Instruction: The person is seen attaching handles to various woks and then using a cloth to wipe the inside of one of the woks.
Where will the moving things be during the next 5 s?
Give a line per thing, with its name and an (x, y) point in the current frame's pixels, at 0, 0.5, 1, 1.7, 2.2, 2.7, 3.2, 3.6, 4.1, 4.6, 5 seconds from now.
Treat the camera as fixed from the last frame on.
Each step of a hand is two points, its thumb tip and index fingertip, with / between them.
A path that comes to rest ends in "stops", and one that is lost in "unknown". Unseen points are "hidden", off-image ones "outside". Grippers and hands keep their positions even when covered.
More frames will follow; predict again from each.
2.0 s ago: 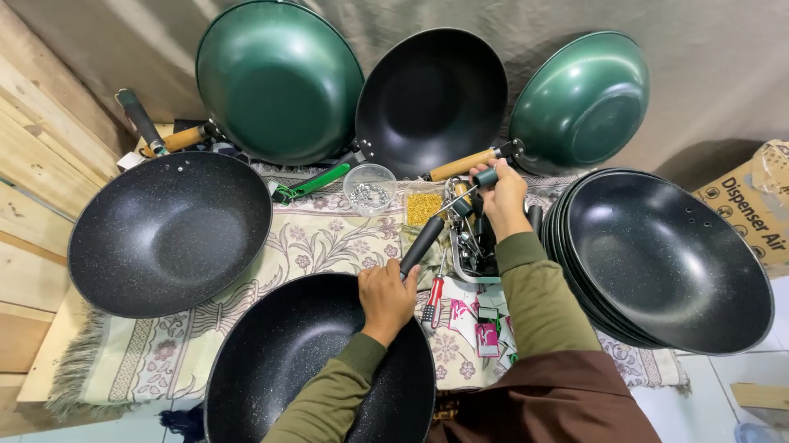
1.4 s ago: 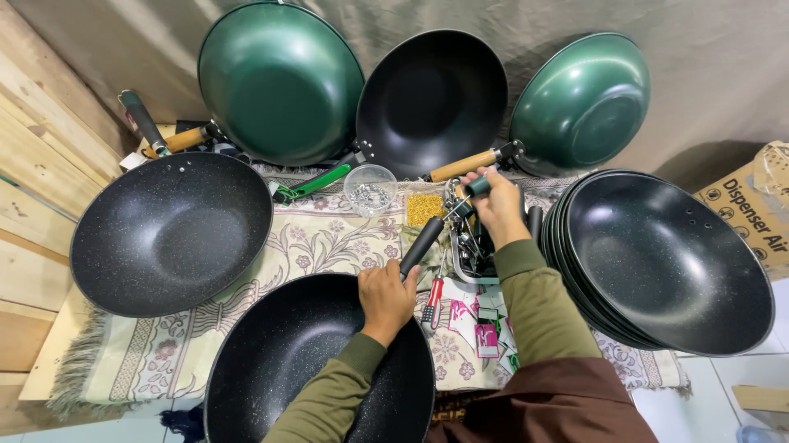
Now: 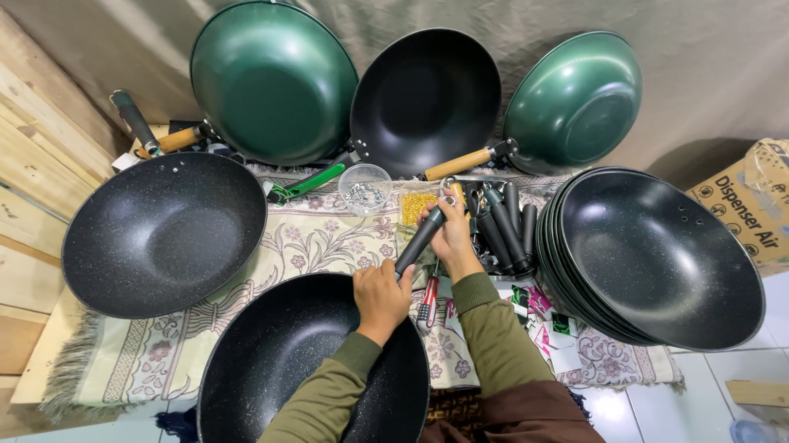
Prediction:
left hand: (416, 266)/(395, 277) (415, 266)/(395, 277) (414, 266)/(394, 276) (413, 265)/(393, 276) (411, 265)/(392, 275) (407, 262)/(387, 270) (407, 262)/(386, 272) (407, 262)/(386, 273) (409, 262)/(386, 275) (409, 262)/(386, 274) (406, 263)/(389, 259)
right hand: (442, 197)/(447, 190) (454, 195)/(446, 193) (464, 192)/(446, 184) (448, 191)/(442, 181) (443, 191)/(440, 182) (447, 187)/(435, 185) (447, 189)/(428, 176) (430, 190)/(431, 177) (432, 189)/(429, 176) (450, 186)/(432, 176) (431, 187)/(433, 180)

